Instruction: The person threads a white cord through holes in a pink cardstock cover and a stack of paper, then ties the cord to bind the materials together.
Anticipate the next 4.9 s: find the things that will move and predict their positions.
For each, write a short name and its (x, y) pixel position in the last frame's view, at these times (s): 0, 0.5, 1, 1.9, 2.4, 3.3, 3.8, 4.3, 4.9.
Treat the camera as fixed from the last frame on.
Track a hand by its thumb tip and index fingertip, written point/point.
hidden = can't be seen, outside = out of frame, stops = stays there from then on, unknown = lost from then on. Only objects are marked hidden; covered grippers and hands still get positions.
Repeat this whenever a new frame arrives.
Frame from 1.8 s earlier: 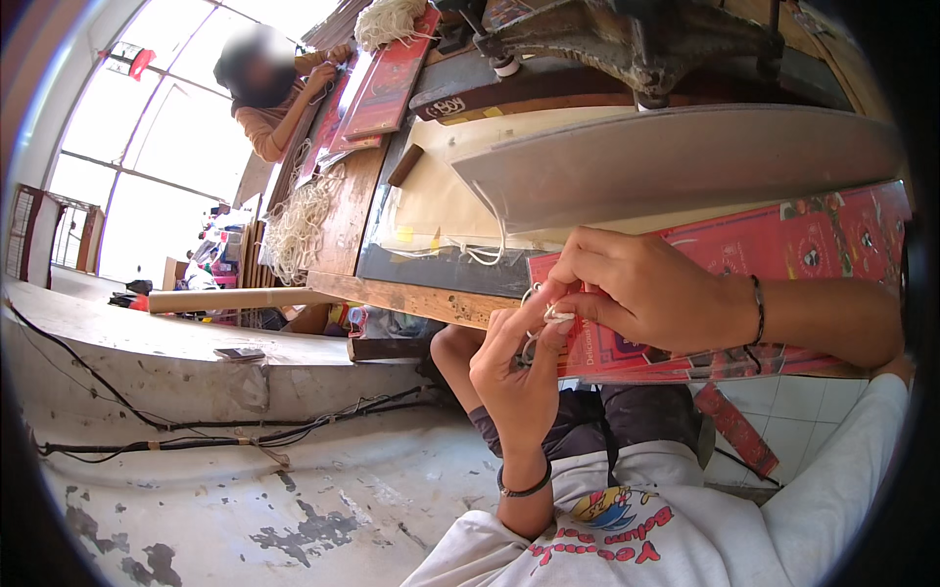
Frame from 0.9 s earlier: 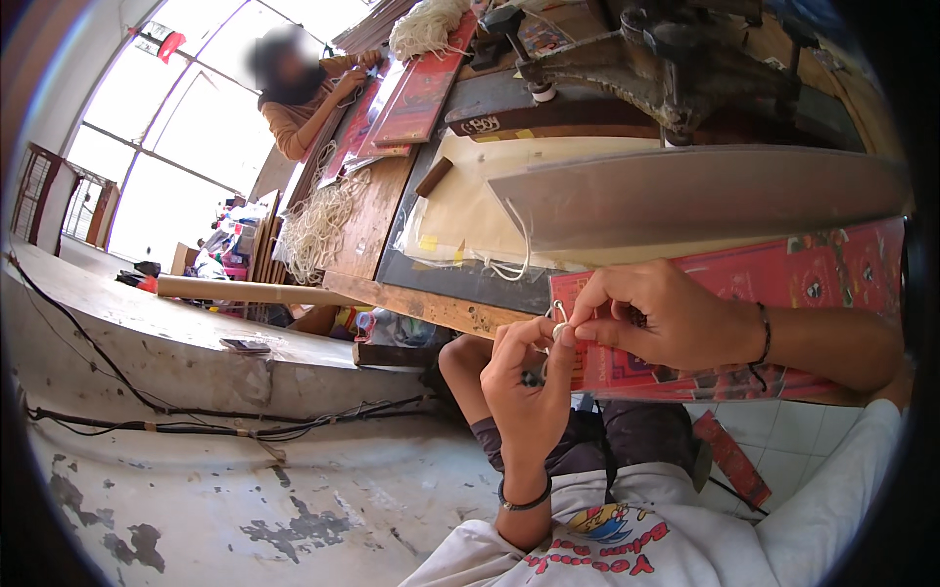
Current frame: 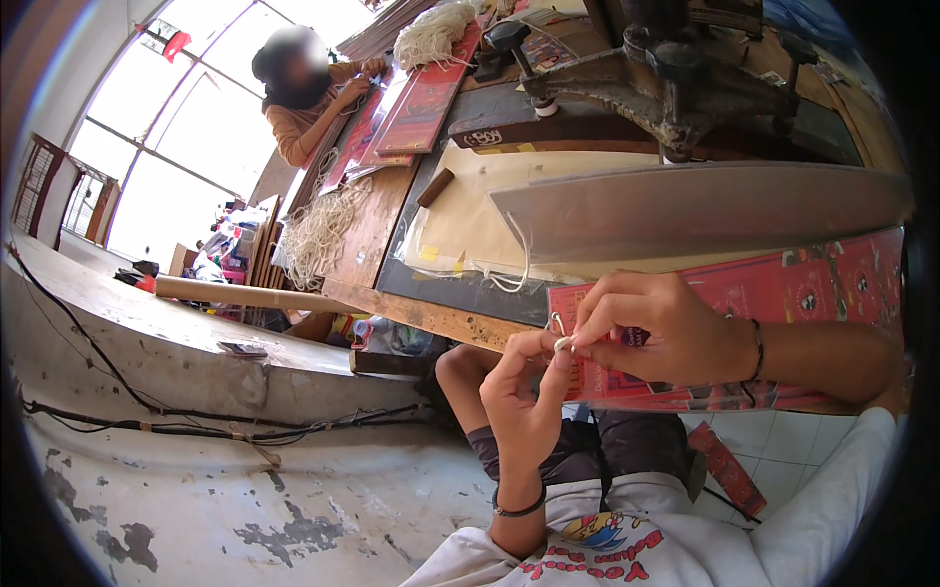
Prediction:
white cord loop: (561, 338) (560, 335) (562, 338) (562, 335) (565, 345) (563, 346) (560, 356) (550, 360) (573, 357)
pink cardstock booklet with grey back: (756, 291) (756, 291) (754, 291) (747, 293) (748, 299) (749, 297) (748, 296) (723, 288) (750, 297)
left hand: (564, 349)/(559, 342) (562, 341)/(560, 334) (574, 357)/(565, 339) (576, 352)/(566, 340) (568, 361)/(559, 338) (564, 369)/(560, 359) (542, 350)/(537, 343) (542, 361)/(535, 355) (564, 360)/(556, 354)
right hand: (591, 354)/(588, 341) (593, 364)/(587, 351) (589, 360)/(577, 342) (594, 344)/(593, 330) (591, 366)/(593, 359) (590, 381)/(592, 368) (584, 382)/(585, 357) (569, 385)/(556, 357) (584, 358)/(562, 340)

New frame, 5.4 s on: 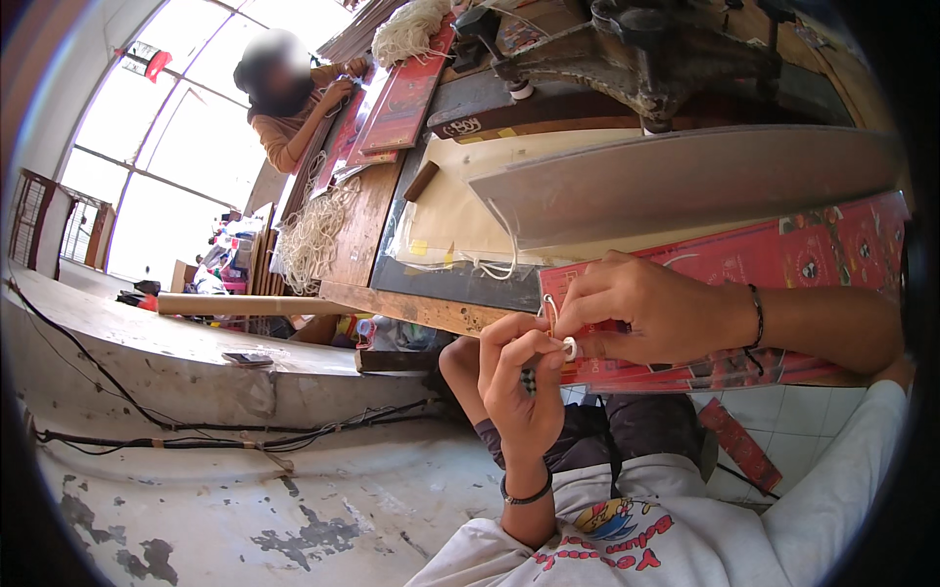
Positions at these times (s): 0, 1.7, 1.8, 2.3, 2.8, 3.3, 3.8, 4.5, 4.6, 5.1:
left hand: (555, 345)/(549, 338) (561, 347)/(545, 331) (564, 350)/(549, 331) (572, 353)/(556, 328) (573, 359)/(563, 334) (575, 376)/(563, 350) (567, 368)/(554, 343) (536, 344)/(528, 339) (550, 338)/(541, 326) (578, 368)/(566, 344)
right hand: (581, 356)/(568, 342) (587, 356)/(576, 340) (583, 363)/(578, 341) (585, 373)/(581, 347) (590, 370)/(590, 345) (587, 369)/(585, 350) (587, 373)/(581, 351) (578, 372)/(574, 360) (588, 367)/(587, 352) (585, 359)/(582, 347)

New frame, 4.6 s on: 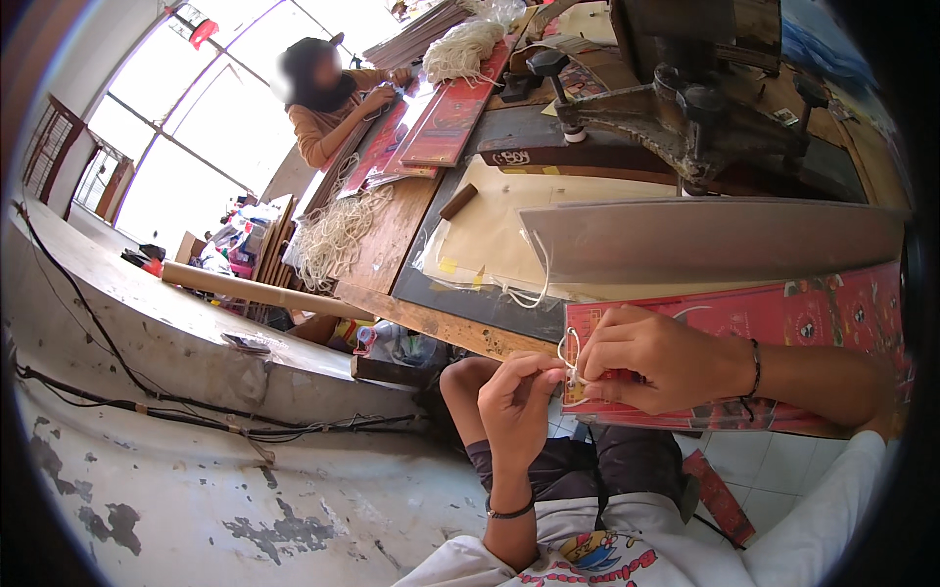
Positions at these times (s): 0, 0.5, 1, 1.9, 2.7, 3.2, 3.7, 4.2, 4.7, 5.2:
white cord loop: (570, 371) (568, 368) (567, 366) (568, 370) (569, 364) (564, 366) (559, 382) (540, 345) (550, 338) (529, 299)
left hand: (559, 369)/(552, 357) (581, 399)/(574, 375) (558, 376)/(557, 363) (565, 380)/(552, 371) (557, 373)/(550, 368) (552, 371)/(547, 368) (524, 377)/(517, 374) (559, 413)/(526, 361) (580, 416)/(588, 376) (523, 326)/(520, 312)
right hand: (594, 398)/(593, 384) (591, 391)/(589, 379) (589, 391)/(590, 376) (586, 385)/(580, 367) (590, 380)/(589, 361) (588, 379)/(583, 366) (584, 368)/(574, 343) (593, 356)/(582, 320) (605, 317)/(584, 280) (636, 357)/(615, 311)

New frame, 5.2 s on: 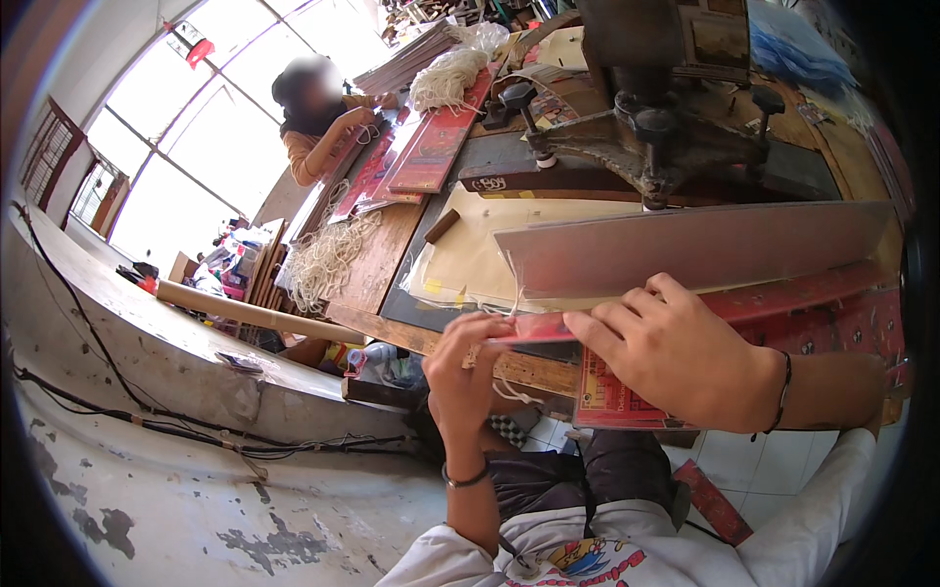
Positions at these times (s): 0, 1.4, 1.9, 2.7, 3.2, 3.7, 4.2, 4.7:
white cord loop: (507, 314) (522, 285) (523, 303) (535, 307) (517, 302) (514, 304) (529, 346) (529, 346)
pink cardstock booklet with grey back: (727, 308) (686, 259) (698, 274) (711, 305) (700, 257) (701, 256) (691, 259) (691, 259)
stack of tied grey-backed booklets: (693, 247) (682, 240) (698, 266) (711, 318) (696, 241) (697, 239) (688, 241) (688, 241)
left hand: (501, 340)/(498, 326) (563, 296)/(517, 244) (558, 312)/(542, 285) (550, 327)/(559, 295) (554, 296)/(535, 282) (552, 296)/(526, 281) (427, 260)/(398, 239) (432, 284)/(388, 259)
right hand: (610, 364)/(588, 322) (580, 375)/(573, 367) stops

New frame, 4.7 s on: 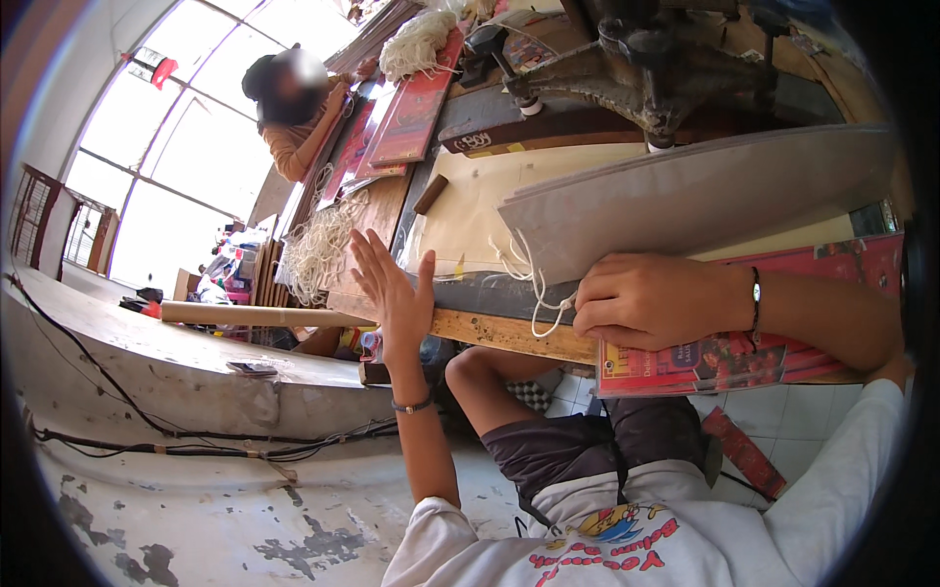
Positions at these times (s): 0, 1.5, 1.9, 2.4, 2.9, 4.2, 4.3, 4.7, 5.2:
left hand: (434, 255)/(385, 236) (438, 243)/(420, 223) (487, 266)/(475, 247) (487, 247)/(478, 225) (520, 290)/(472, 230) (499, 259)/(485, 248) (503, 263)/(487, 253) (506, 252)/(483, 216) (479, 263)/(485, 266)

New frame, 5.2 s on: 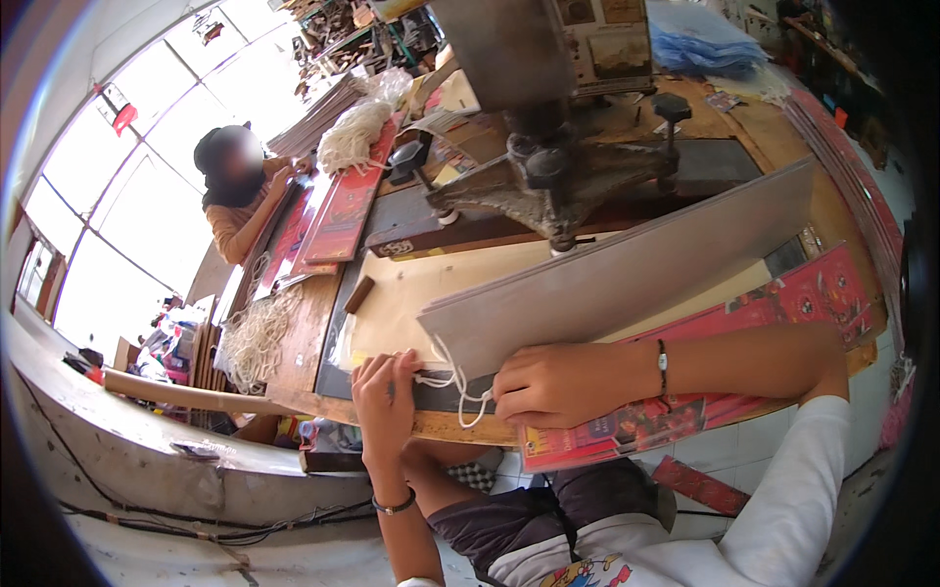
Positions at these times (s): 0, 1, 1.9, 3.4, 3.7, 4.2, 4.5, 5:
short brown wooden stick: (358, 293) (358, 293) (358, 293) (358, 293) (322, 266) hidden hidden hidden
left hand: (409, 358)/(416, 360) (437, 378)/(435, 371) (424, 375)/(419, 370) (448, 377)/(450, 365) (385, 274)/(391, 265) (371, 195)/(409, 194) (333, 191)/(416, 173) (317, 198)/(389, 165)
right hand: (518, 424)/(516, 413) (523, 423)/(516, 412) (530, 425)/(521, 417) (535, 412)/(523, 409) (530, 416)/(518, 410) (528, 427)/(517, 422) (537, 426)/(527, 420) (538, 420)/(524, 418)

